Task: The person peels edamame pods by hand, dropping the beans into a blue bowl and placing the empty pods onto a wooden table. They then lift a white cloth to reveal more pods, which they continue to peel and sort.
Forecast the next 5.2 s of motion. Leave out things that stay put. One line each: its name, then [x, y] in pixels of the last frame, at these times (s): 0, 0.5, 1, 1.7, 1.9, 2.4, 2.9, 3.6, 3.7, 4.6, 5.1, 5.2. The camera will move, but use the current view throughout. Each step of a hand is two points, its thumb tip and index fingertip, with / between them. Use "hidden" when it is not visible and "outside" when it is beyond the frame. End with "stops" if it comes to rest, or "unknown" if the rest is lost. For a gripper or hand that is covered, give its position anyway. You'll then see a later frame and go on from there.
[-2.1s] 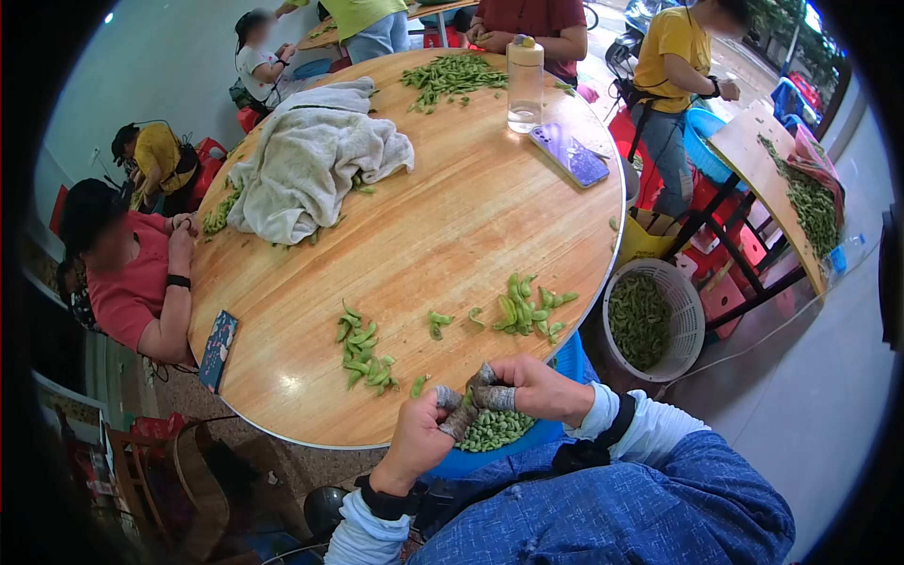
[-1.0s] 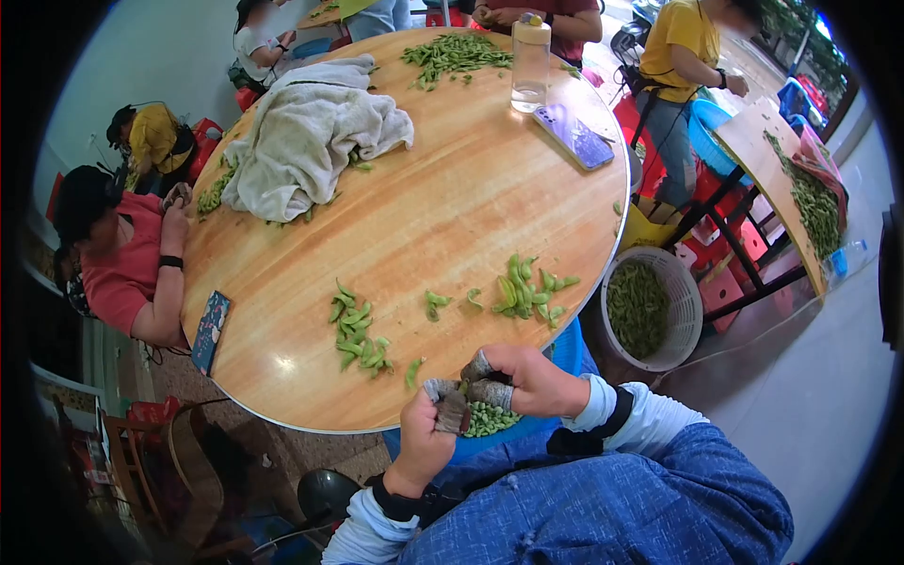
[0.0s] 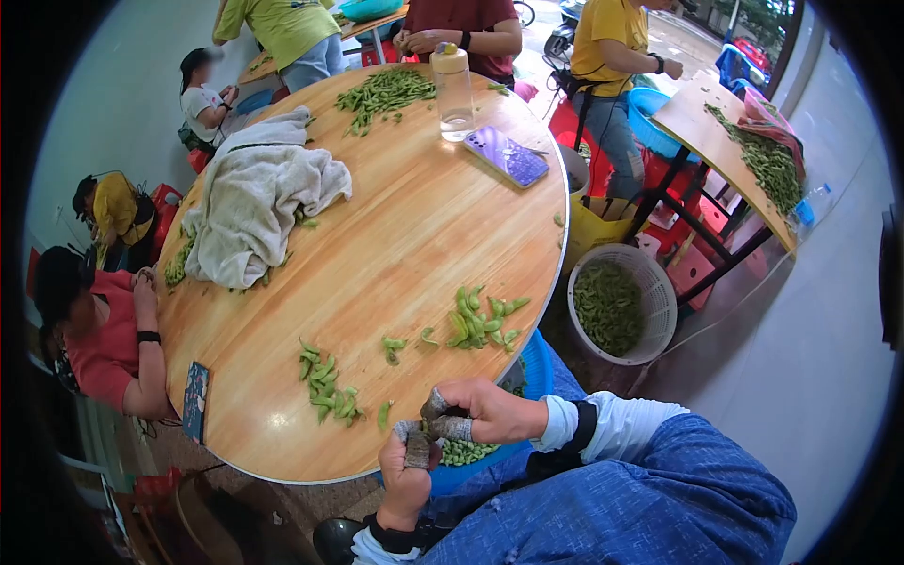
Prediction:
green edamame pod: [425, 424] [424, 420] [428, 419] [425, 430] [424, 434] [426, 430] [428, 432] [450, 339] hidden hidden hidden hidden
pile of empty edamame pods: [480, 319] [480, 319] [480, 319] [480, 319] [480, 319] [480, 319] [480, 319] [480, 319] [480, 319] [480, 319] [492, 292] [499, 292]
left hand: [426, 439]/[426, 429] [438, 433]/[416, 423] [438, 436]/[420, 424] [419, 440]/[416, 422] [419, 445]/[418, 430] [426, 439]/[424, 425] [429, 445]/[423, 421] [349, 399]/[342, 387] [347, 392]/[342, 381] [400, 433]/[399, 424] [398, 447]/[394, 433] [348, 424]/[340, 412]
right hand: [442, 428]/[436, 421] [433, 420]/[426, 423] [435, 419]/[430, 423] [451, 436]/[438, 427] [453, 438]/[438, 433] [447, 438]/[439, 432] [451, 437]/[439, 427] [473, 362]/[459, 352] [435, 409]/[416, 402] [416, 376]/[396, 370] [514, 320]/[509, 310] [501, 344]/[496, 334]

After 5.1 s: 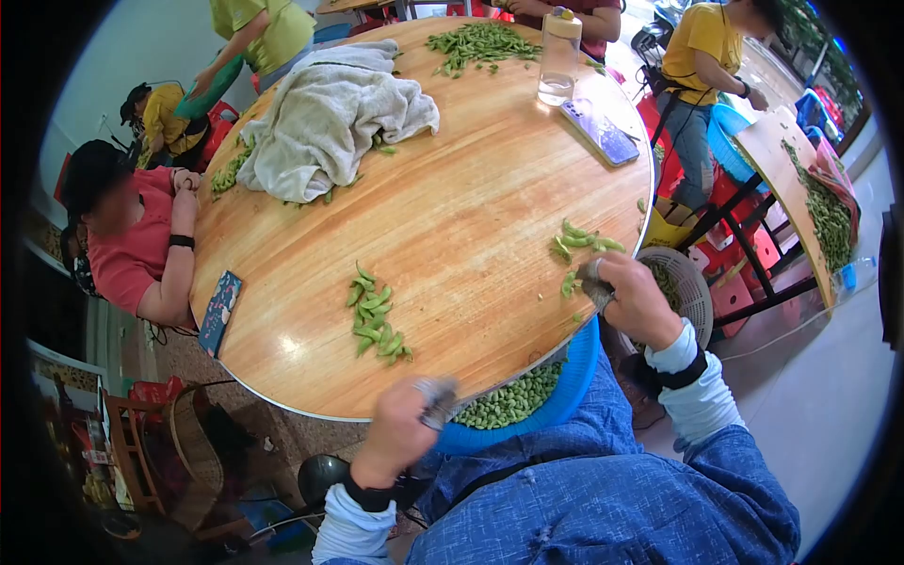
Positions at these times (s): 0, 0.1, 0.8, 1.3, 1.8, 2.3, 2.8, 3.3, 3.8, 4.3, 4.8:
left hand: [448, 396]/[449, 381] [399, 362]/[393, 347] [357, 339]/[357, 331] [368, 346]/[371, 331] outside unknown
right hand: [594, 290]/[592, 278] [578, 310]/[575, 299] [522, 352]/[509, 329] [728, 546]/[747, 435] [859, 336]/[861, 337] unknown

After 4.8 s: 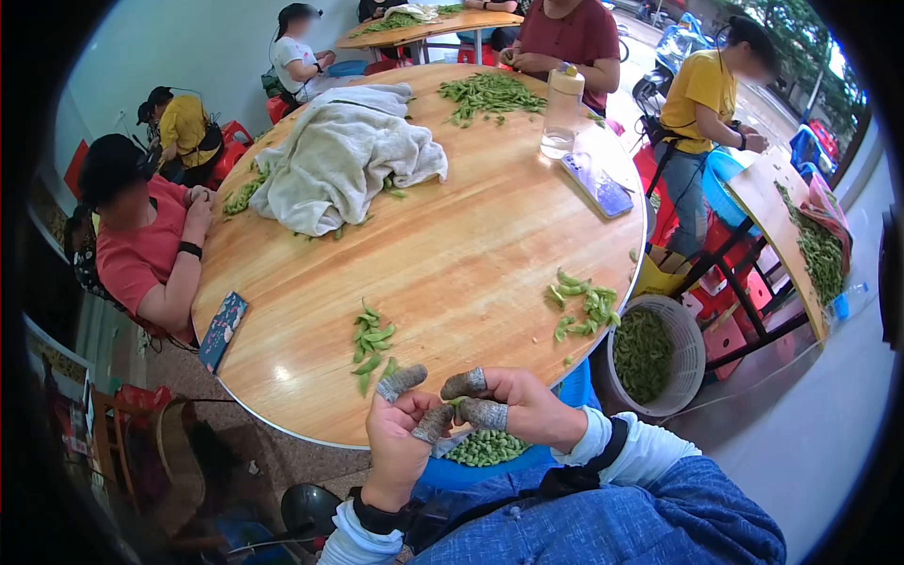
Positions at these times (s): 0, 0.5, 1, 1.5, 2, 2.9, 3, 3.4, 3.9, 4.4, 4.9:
left hand: [449, 408]/[417, 373] [434, 403]/[442, 387] [435, 407]/[436, 381] [452, 422]/[436, 379] [462, 424]/[469, 419] [454, 411]/[459, 413] [454, 413]/[459, 415] [457, 416]/[463, 420] [463, 424]/[467, 427] [473, 420]/[466, 416] [468, 425]/[465, 422]
right hand: [463, 411]/[441, 392] [476, 423]/[448, 404] [472, 437]/[452, 408] [476, 412]/[457, 381] [483, 406]/[476, 407] [482, 409]/[468, 404] [480, 410]/[467, 407] [479, 402]/[466, 400] [479, 408]/[469, 410] [477, 400]/[468, 404] [477, 416]/[469, 416]

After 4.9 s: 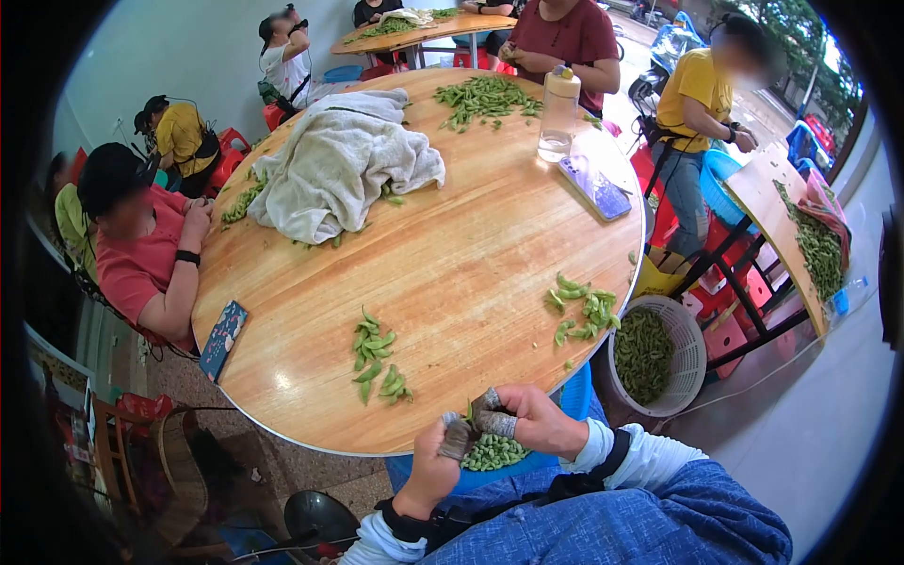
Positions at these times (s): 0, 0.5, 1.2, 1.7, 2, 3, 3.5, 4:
green edamame pod: [470, 415] [460, 432] hidden hidden hidden hidden hidden hidden
green edamame pod: hidden hidden [362, 364] [443, 392] [460, 406] [476, 411] [473, 408] [469, 408]
left hand: [470, 431]/[467, 428] [454, 429]/[462, 416] [369, 363]/[358, 353] [431, 393]/[434, 383] [446, 399]/[463, 417] [471, 435]/[483, 434] [480, 422]/[458, 416] [481, 420]/[473, 416]
right hand: [479, 423]/[470, 422] [476, 435]/[471, 425] [514, 382]/[510, 364] [469, 404]/[457, 387] [487, 403]/[465, 381] [487, 413]/[479, 419] [486, 407]/[478, 409] [483, 407]/[475, 409]

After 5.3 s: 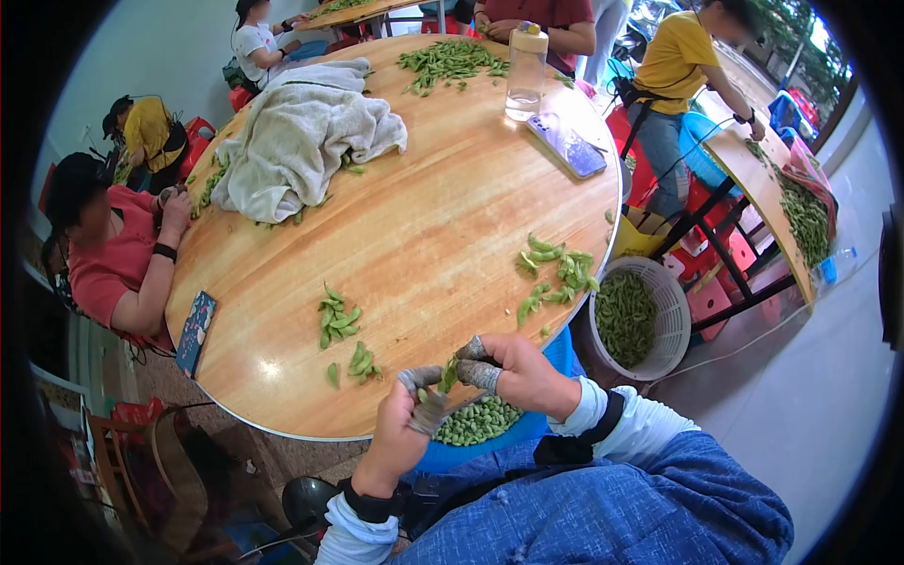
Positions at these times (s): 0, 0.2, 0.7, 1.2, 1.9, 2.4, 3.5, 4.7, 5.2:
green edamame pod: [448, 374] [446, 377] [440, 386] [441, 387] [445, 410] [510, 310] stops
green edamame pod: hidden hidden hidden hidden hidden [360, 359] [439, 390] [449, 418] [430, 387]
left hand: [441, 398]/[439, 380] [450, 402]/[441, 388] [448, 408]/[433, 388] [454, 402]/[450, 396] [450, 419]/[455, 401] [387, 390]/[373, 372] [440, 399]/[428, 381] [436, 403]/[455, 403] [419, 391]/[422, 383]
right hand: [461, 372]/[456, 371] [456, 382]/[448, 384] [453, 391]/[441, 389] [457, 395]/[445, 393] [472, 417]/[460, 406] [536, 322]/[534, 303] [452, 396]/[440, 373] [474, 409]/[461, 400] [461, 375]/[447, 362]

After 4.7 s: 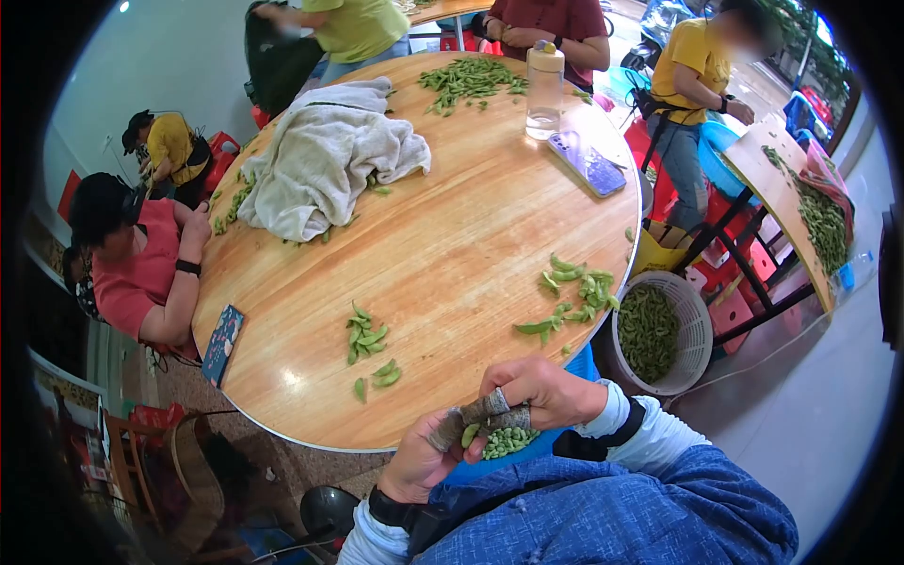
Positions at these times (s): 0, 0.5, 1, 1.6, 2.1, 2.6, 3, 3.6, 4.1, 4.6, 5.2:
green edamame pod: [470, 432] [453, 403] [468, 404] [469, 405] [460, 403] [465, 414] [466, 404] [455, 416] [465, 396] [470, 387] [464, 392]
left hand: [459, 418]/[477, 418] [442, 407]/[445, 399] [464, 413]/[460, 405] [469, 415]/[460, 407] [462, 411]/[465, 404] [475, 420]/[466, 414] [459, 409]/[463, 406] [445, 414]/[456, 399] [476, 410]/[468, 387] [472, 405]/[471, 395] [464, 410]/[458, 399]
right hand: [494, 424]/[482, 416] [483, 392]/[470, 379] [479, 407]/[470, 405] [477, 403]/[469, 403] [473, 403]/[471, 406] [472, 414]/[469, 405] [473, 410]/[470, 409] [481, 425]/[475, 413] [476, 390]/[468, 393] [486, 379]/[476, 383] [478, 390]/[467, 396]

